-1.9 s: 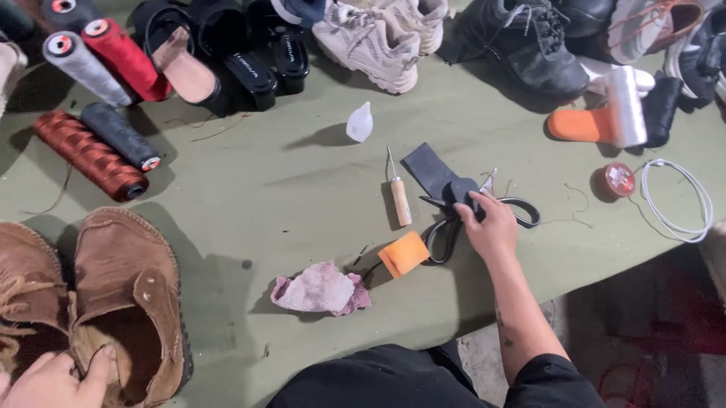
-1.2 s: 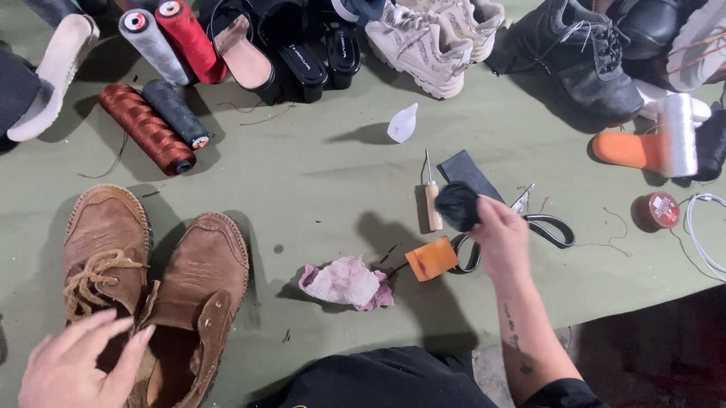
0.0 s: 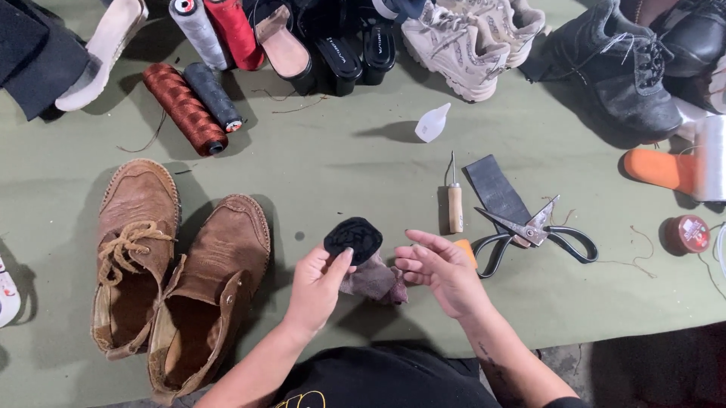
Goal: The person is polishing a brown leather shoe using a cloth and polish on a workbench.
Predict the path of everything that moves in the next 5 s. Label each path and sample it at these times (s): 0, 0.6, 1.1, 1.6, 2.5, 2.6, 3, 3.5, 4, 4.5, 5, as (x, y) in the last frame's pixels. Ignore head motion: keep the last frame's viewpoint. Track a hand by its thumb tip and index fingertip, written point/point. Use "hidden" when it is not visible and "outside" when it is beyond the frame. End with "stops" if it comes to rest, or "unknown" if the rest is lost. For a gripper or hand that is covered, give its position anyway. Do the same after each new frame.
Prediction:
coiled black shoelace: (353, 240) (323, 270) (331, 266) stops
round red polish tin: (690, 235) (690, 235) (690, 235) (690, 235) (691, 228) (685, 223) (628, 199) (565, 173) (532, 236) (520, 252) (520, 252)
left hand: (350, 252)/(359, 249) (328, 269)/(325, 271) (327, 275)/(310, 245) (314, 277)/(292, 247) (321, 270)/(314, 258) (320, 270)/(313, 259) (320, 270)/(313, 257) (322, 272)/(315, 260) (317, 273)/(313, 261) (314, 279)/(309, 270) (376, 316)/(362, 264)
right hand: (418, 249)/(410, 234) (452, 235)/(460, 215) (470, 272)/(481, 246) (644, 232)/(706, 236) (659, 218)/(692, 232) (656, 215)/(689, 235) (597, 201)/(626, 191) (543, 180)/(581, 163) (503, 254)/(541, 221) (387, 293)/(399, 254) (386, 302)/(383, 285)

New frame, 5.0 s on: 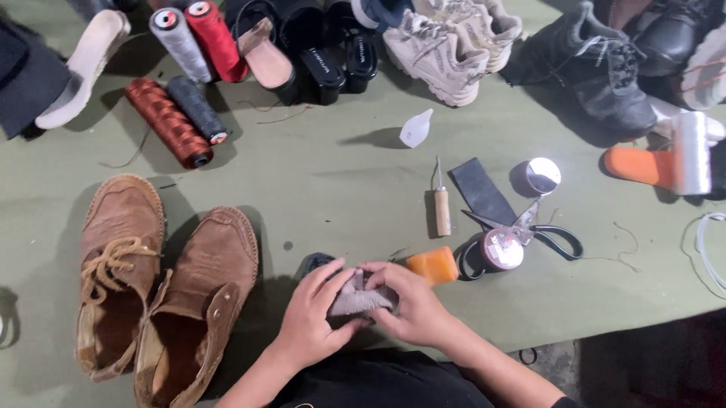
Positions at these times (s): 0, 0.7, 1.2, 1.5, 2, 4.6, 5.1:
brown leather shoe without laces: (200, 304) (200, 304) (200, 304) (200, 304) (200, 304) (201, 310) (297, 270)
pinkish-grey cloth: (361, 298) (366, 307) (388, 303) (378, 297) (385, 285) (548, 232) (467, 250)
left hand: (366, 320)/(350, 270) (357, 317)/(371, 282) (367, 302)/(374, 288) (357, 284)/(364, 280) (373, 289)/(375, 282) (207, 377)/(169, 366) (254, 310)/(244, 303)
right hand: (375, 306)/(371, 289) (361, 341)/(344, 292) (383, 341)/(386, 317) (397, 303)/(396, 303) (386, 300)/(385, 291) (551, 200)/(543, 187) (469, 233)/(463, 213)

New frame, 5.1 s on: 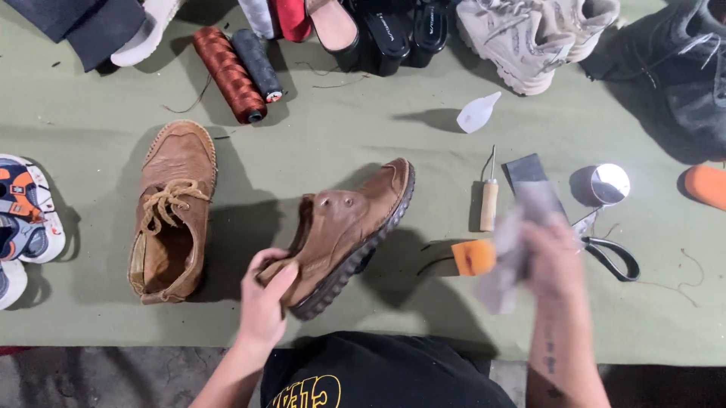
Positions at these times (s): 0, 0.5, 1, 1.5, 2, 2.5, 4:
brown leather shoe without laces: (338, 236) (350, 220) stops
pinkish-grey cloth: (513, 247) (352, 266) (354, 275) (372, 237) (364, 251) (369, 245) (408, 183)
left hand: (291, 267)/(282, 258) (310, 248)/(305, 237) (306, 252)/(304, 240) stops
right hand: (520, 229)/(516, 208) (367, 278)/(352, 264) (376, 279)/(353, 268) (392, 253)/(373, 229) (392, 255)/(358, 244) (387, 246)/(373, 230) (409, 190)/(401, 187)

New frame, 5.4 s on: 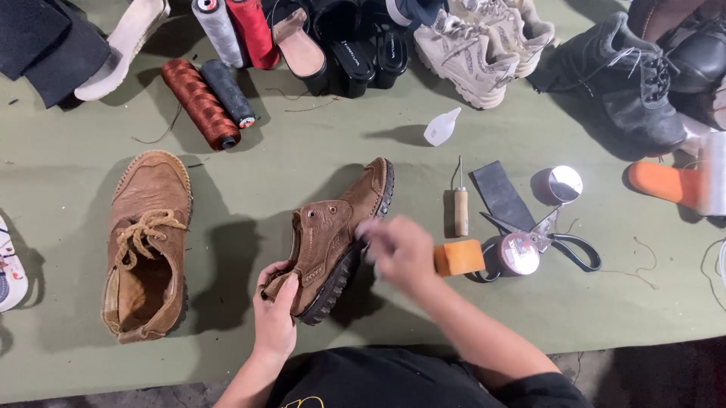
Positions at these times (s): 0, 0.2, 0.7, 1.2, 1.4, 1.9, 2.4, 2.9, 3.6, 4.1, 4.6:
brown leather shoe without laces: (334, 240) (335, 239) (330, 240) (309, 239) (309, 234) (318, 230) (315, 239) (324, 243) (326, 256) (331, 254) (303, 228)
pinkish-grey cloth: (368, 232) (337, 287) (361, 282) (602, 211) (590, 234) (573, 225) (351, 222) (383, 202) (383, 192) (383, 200) (422, 262)
left hand: (293, 278)/(288, 266) (295, 279)/(289, 266) (290, 285)/(274, 274) (299, 315)/(274, 284) (312, 301)/(282, 285) (330, 241)/(336, 236) (331, 241)/(333, 223) (324, 234)/(340, 232) (328, 239)/(335, 239) (323, 242)/(335, 242) (264, 196)/(314, 189)
right hand: (372, 239)/(357, 236) (351, 280)/(336, 275) (362, 272)/(355, 269) (660, 190)/(647, 194) (608, 178)/(608, 186) (577, 184)/(573, 186) (362, 218)/(353, 215) (377, 202)/(375, 201) (379, 196)/(377, 195) (374, 205)/(374, 209) (422, 211)/(420, 213)

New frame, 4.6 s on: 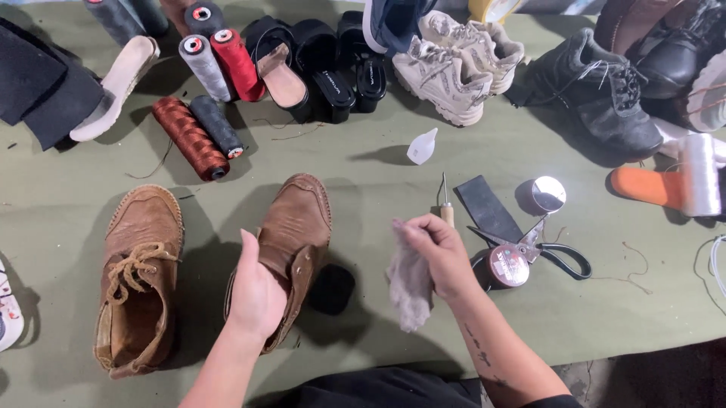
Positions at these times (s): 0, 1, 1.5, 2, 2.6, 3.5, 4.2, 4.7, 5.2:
brown leather shoe without laces: (286, 255) (297, 250) (297, 250) (297, 250) (297, 250) (296, 241) (298, 254) (302, 279) (306, 263)
pinkish-grey cloth: (408, 281) (359, 282) (366, 267) (359, 313) (370, 311) (356, 215) (324, 221) (339, 206) (351, 221)
left hand: (247, 226)/(298, 215) (350, 277)/(338, 278) (341, 273)/(321, 256) (357, 276)/(351, 272) (354, 263)/(352, 257) (243, 256)/(273, 246) (271, 238)/(303, 233) (311, 256)/(336, 248) (294, 247)/(331, 239)
right hand: (405, 230)/(404, 232) (375, 295)/(374, 280) (424, 260)/(408, 243) (389, 343)/(368, 324) (428, 317)/(356, 285) (331, 242)/(326, 211) (314, 252)/(305, 223) (348, 222)/(348, 214) (357, 237)/(358, 230)

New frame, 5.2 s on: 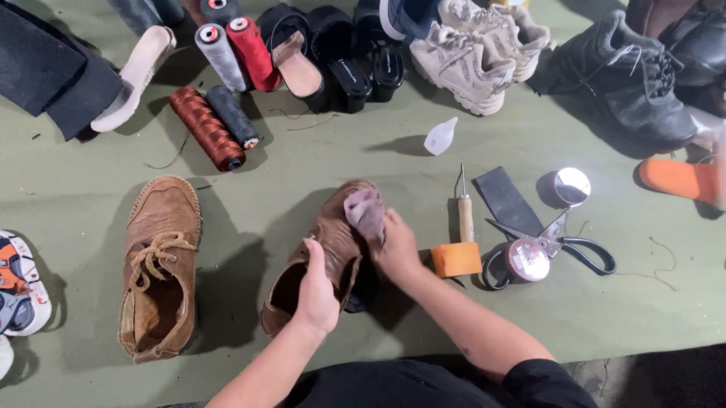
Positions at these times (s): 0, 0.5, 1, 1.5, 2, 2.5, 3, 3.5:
brown leather shoe without laces: (322, 256) (321, 254) (322, 258) (329, 276) (326, 277) (327, 273) (323, 279) (326, 281)
pinkish-grey cloth: (365, 214) (366, 236) (367, 239) (387, 240) (395, 197) (388, 189) (379, 199) (376, 215)
left hand: (309, 240)/(345, 232) (288, 233)/(335, 224) (292, 244)/(339, 228) (362, 284)/(365, 275) (355, 279)/(364, 273) (351, 275)/(359, 265) (350, 273)/(365, 269) (366, 287)/(372, 298)
right hand: (371, 231)/(372, 224) (371, 254)/(369, 240) (366, 252)/(364, 237) (384, 250)/(378, 236) (387, 214)/(393, 201) (391, 201)/(394, 202) (379, 221)/(378, 214) (382, 232)/(387, 219)

